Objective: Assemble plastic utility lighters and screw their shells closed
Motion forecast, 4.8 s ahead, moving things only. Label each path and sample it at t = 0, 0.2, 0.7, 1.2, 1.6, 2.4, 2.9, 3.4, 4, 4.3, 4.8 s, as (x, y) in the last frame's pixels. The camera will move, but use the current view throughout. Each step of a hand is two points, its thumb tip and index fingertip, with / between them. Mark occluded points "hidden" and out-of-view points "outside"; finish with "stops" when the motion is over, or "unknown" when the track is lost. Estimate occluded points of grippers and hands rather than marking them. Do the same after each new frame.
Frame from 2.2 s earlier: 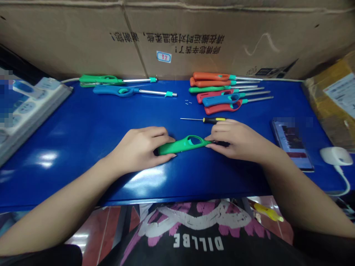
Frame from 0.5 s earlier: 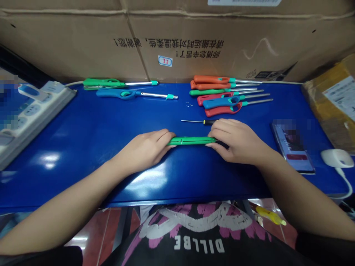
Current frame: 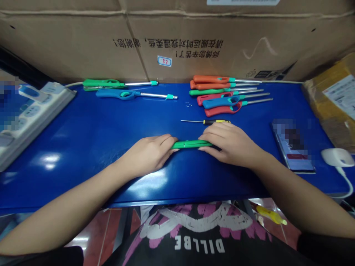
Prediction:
green plastic shell cover: (187, 143) (187, 144) (188, 144) (187, 145) (187, 142) (186, 143) (197, 126) stops
left hand: (177, 150)/(176, 143) (178, 151)/(176, 145) (177, 151)/(176, 145) (178, 152)/(178, 145) (179, 150)/(178, 142) (177, 151)/(179, 141) (176, 152)/(176, 123) (180, 153)/(185, 144) (174, 153)/(189, 148) stops
right hand: (201, 148)/(200, 141) (200, 148)/(201, 143) (199, 149)/(201, 144) (197, 151)/(198, 145) (197, 149)/(198, 144) (198, 150)/(202, 147) (213, 125)/(211, 128) (211, 145)/(209, 145) (211, 147)/(211, 148) (205, 147)/(204, 146) (200, 155)/(195, 151)

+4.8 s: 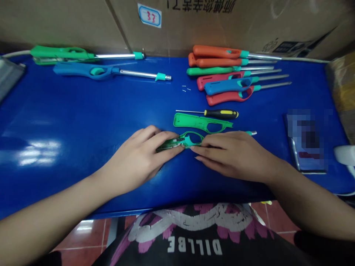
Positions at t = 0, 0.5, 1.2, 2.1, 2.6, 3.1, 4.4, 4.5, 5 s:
green plastic shell cover: (200, 123) (200, 123) (200, 123) (200, 123) (200, 123) (200, 123) (201, 123) (200, 123) (203, 110)
left hand: (168, 154)/(185, 145) (168, 155)/(183, 147) (167, 154)/(183, 147) (166, 155)/(183, 146) (168, 154)/(180, 143) (166, 152)/(170, 146) (162, 150)/(167, 144) (162, 151)/(166, 142) (159, 133)/(157, 95)
right hand: (199, 157)/(193, 150) (198, 159)/(191, 151) (198, 157)/(191, 150) (198, 158)/(192, 151) (202, 155)/(195, 150) (214, 136)/(212, 135) (217, 133)/(219, 130) (218, 131)/(221, 132) (223, 122)/(225, 126)

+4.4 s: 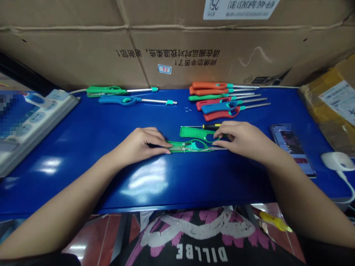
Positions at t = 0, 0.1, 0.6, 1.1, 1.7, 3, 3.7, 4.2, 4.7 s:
green plastic shell cover: (200, 134) (199, 134) (199, 123) (184, 140) (185, 145) stops
left hand: (171, 154)/(174, 149) (171, 154)/(174, 148) (169, 140)/(169, 114) (169, 150)/(176, 134) (174, 153)/(177, 141) (175, 154)/(176, 143) (173, 152)/(174, 144) stops
right hand: (214, 142)/(216, 140) (215, 140)/(217, 141) (215, 132)/(217, 135) (204, 143)/(202, 136) (208, 151)/(213, 149) (207, 149)/(213, 149) (208, 146)/(212, 147) (202, 151)/(208, 148) (202, 149)/(203, 145)

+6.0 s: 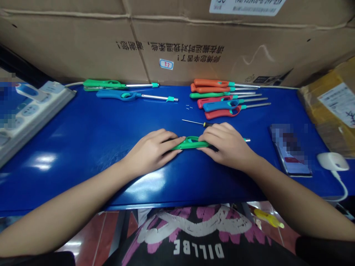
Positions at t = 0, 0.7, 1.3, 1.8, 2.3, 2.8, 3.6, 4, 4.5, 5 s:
green plastic shell cover: (187, 142) (188, 135) (195, 136) stops
left hand: (180, 152)/(186, 139) (180, 150)/(182, 127) (179, 156)/(184, 147) (183, 161)/(187, 158) (181, 160)/(187, 158) stops
right hand: (198, 147)/(200, 143) (207, 132)/(208, 133) (212, 139)/(208, 137) (210, 153)/(208, 155) (216, 151)/(216, 154) (220, 151)/(217, 157) (215, 153)/(217, 155) (216, 153)/(215, 155) (203, 155)/(205, 153) (203, 153)/(202, 156)

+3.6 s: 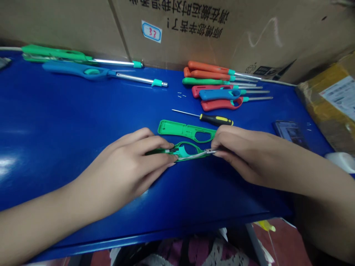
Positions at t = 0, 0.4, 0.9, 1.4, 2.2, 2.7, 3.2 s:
right hand: (218, 154)/(219, 157) (218, 153)/(216, 156) (202, 156)/(202, 154) (201, 154)/(198, 159) (206, 172)/(197, 168) (201, 174)/(197, 175) unknown

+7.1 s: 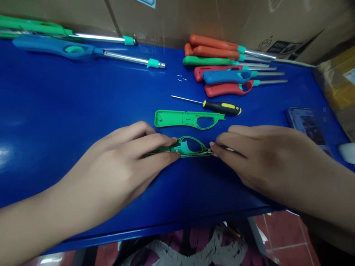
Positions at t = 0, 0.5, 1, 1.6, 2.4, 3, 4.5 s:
left hand: (167, 164)/(183, 156) (166, 162)/(181, 155) (167, 163)/(185, 154) (166, 164)/(185, 155) (166, 165)/(181, 156) (167, 164)/(180, 155) (163, 142)/(179, 140)
right hand: (232, 153)/(219, 158) (205, 146)/(215, 151) (207, 147)/(213, 151) (203, 154)/(201, 152) (204, 165)/(194, 158) (201, 166)/(192, 163) (207, 142)/(205, 141)

